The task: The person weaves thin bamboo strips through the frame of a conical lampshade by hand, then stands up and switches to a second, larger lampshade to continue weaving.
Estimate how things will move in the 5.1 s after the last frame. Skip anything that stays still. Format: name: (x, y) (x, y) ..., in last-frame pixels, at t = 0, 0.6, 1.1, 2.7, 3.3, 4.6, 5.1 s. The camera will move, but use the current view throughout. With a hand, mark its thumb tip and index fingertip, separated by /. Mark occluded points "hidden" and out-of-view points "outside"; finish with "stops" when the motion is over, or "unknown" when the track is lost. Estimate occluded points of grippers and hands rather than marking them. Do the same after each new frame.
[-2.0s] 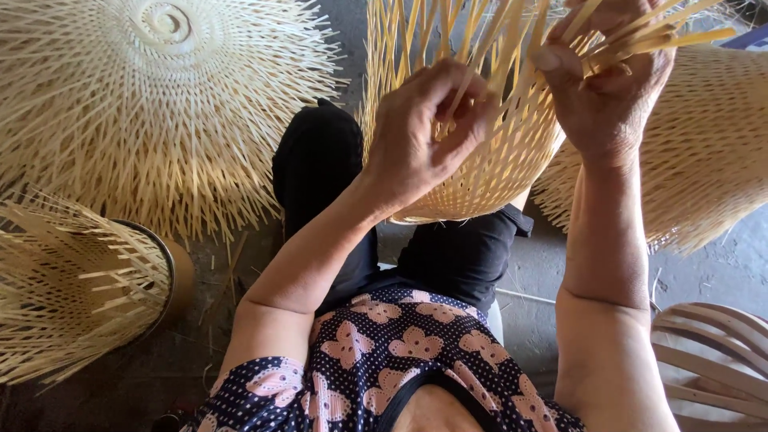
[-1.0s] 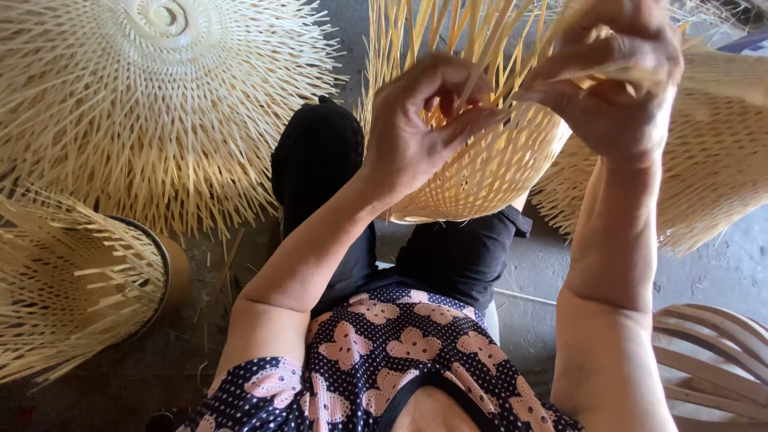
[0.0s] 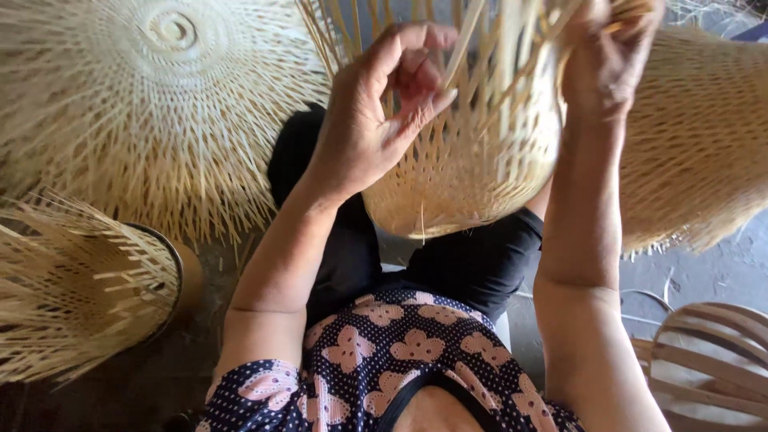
left hand: (453, 93)/(440, 59) (459, 83)/outside (455, 117)/(452, 74) (468, 148)/(462, 147) (469, 147)/(462, 143) (466, 125)/(466, 112) (479, 137)/(473, 134)
right hand: (596, 11)/(617, 3) (556, 7)/(552, 30) (556, 10)/(552, 35) unknown

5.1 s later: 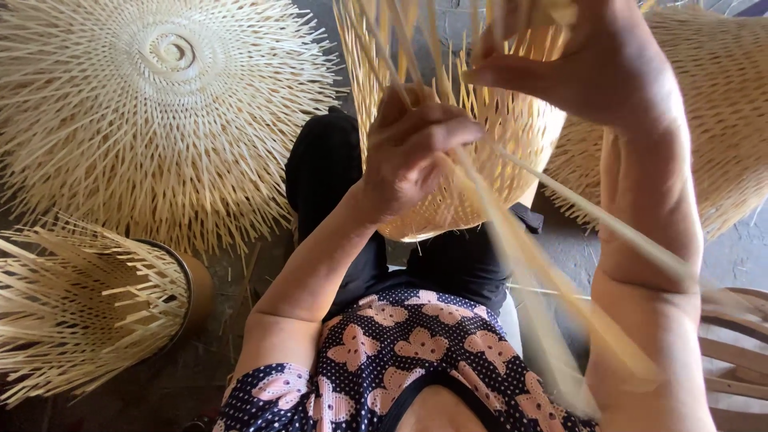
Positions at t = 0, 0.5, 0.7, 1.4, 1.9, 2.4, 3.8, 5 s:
conical woven bamboo lampshade: (458, 130) (461, 125) (466, 122) (451, 118) (442, 125) (447, 126) (452, 118) (458, 123)
left hand: (477, 141)/(471, 138) (467, 123)/(469, 102) (488, 101)/(492, 84) (497, 133)/(512, 117) (481, 114)/(469, 92) (476, 128)/(473, 108) (483, 127)/(480, 130) (440, 97)/(424, 66)
right hand: (496, 80)/(511, 31) (523, 37)/(540, 23) outside (500, 58)/(521, 28) (512, 88)/(530, 74) (511, 78)/(522, 53) (495, 72)/outside (586, 12)/(599, 15)

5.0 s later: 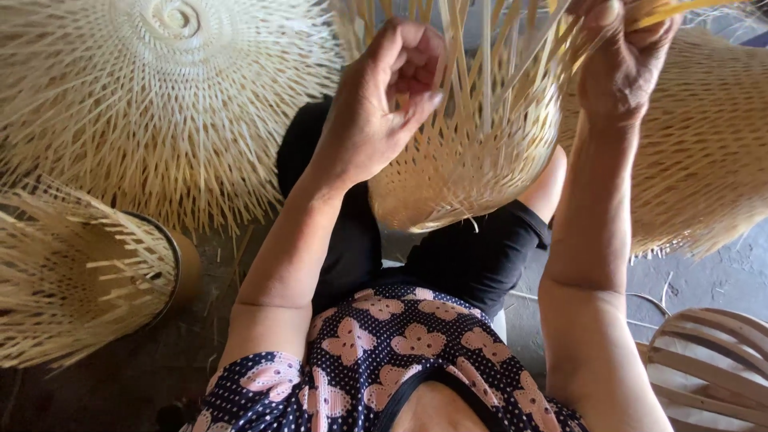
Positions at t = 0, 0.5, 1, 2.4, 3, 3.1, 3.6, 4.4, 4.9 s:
conical woven bamboo lampshade: (466, 118) (466, 125) (466, 121) (459, 123) (455, 116) (455, 114) (454, 110) stops
left hand: (450, 89)/(437, 55) (442, 95)/(423, 74) (448, 94)/(432, 37) (482, 113)/(476, 107) (480, 128)/(480, 123) (479, 120)/(474, 117) (484, 97)/(482, 78) (508, 134)/(514, 127) (495, 113)/(483, 92)
right hand: (603, 10)/(614, 14) (603, 11)/(632, 44) (602, 8)/(626, 49) (539, 30)/(570, 28) (505, 69)/(516, 23) (512, 69)/(524, 29) (585, 41)/(601, 20) (510, 56)/(539, 21) (530, 80)/(555, 50)

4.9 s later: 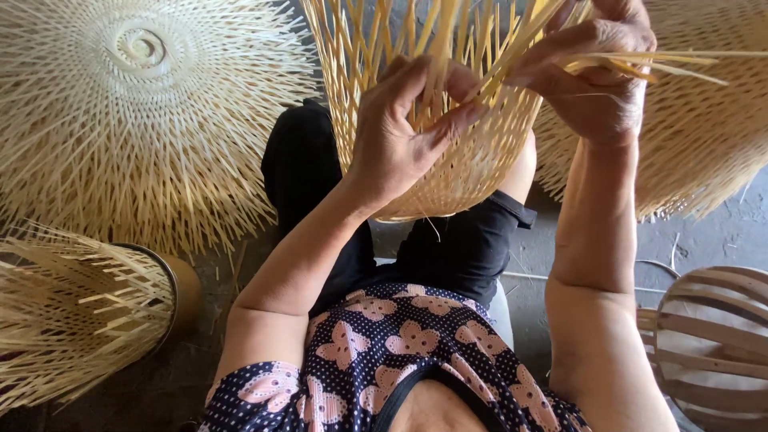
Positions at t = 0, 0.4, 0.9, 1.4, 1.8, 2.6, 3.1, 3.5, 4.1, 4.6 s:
left hand: (478, 112)/(464, 93) (463, 117)/(458, 116) (460, 124)/(451, 117) (455, 124)/(456, 117) (461, 118)/(460, 121) (414, 70)/(404, 40) (424, 89)/(395, 38) (455, 120)/(447, 116) (456, 117)/(448, 110) (432, 75)/(417, 30)
right hand: (510, 77)/(532, 45) (498, 61)/(534, 10) (483, 76)/(505, 35) (487, 57)/(514, 9) (464, 62)/(477, 11) (567, 50)/(588, 14) (496, 23)/(534, 30) (473, 54)/(514, 45) (467, 92)/(483, 58) (488, 47)/(497, 33)

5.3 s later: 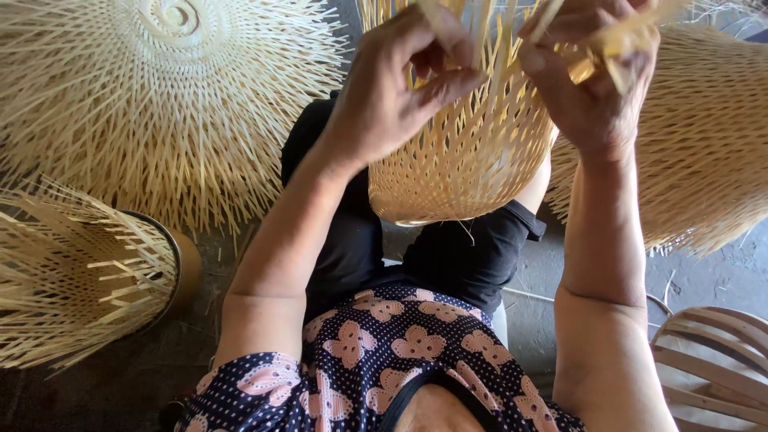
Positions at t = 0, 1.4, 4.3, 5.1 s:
conical woven bamboo lampshade: (462, 118) (455, 120) (460, 99) (635, 162)
left hand: (482, 71)/(466, 67) (477, 75)/(454, 28) (352, 100)/(338, 79) (360, 106)/(346, 94)
right hand: (521, 41)/(527, 42) (480, 43)/(502, 23) (661, 50)/(668, 53) (744, 204)/(726, 202)

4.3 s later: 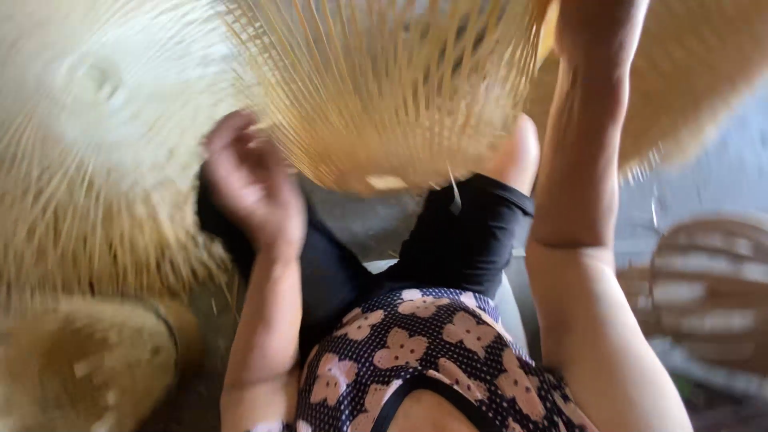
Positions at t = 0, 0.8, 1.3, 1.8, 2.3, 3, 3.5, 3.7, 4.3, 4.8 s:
conical woven bamboo lampshade: (390, 84) (579, 95) stops
left hand: (268, 134)/(243, 119) (280, 134)/(260, 127) (284, 141)/(269, 131) (334, 208)/(332, 200) (341, 228)/(339, 210) (317, 273)/(314, 237) (154, 181)/(126, 175) (116, 200)/(79, 217) (254, 270)/(235, 269) (187, 173)/(159, 173)
right hand: outside (687, 110)/(671, 112) (544, 174)/(522, 172) (470, 152)/(457, 122) (404, 190)/(397, 154) (389, 212)/(376, 191) (457, 197)/(456, 170) (475, 191)/(480, 168) (452, 171)/(453, 148) (442, 177)/(447, 151)

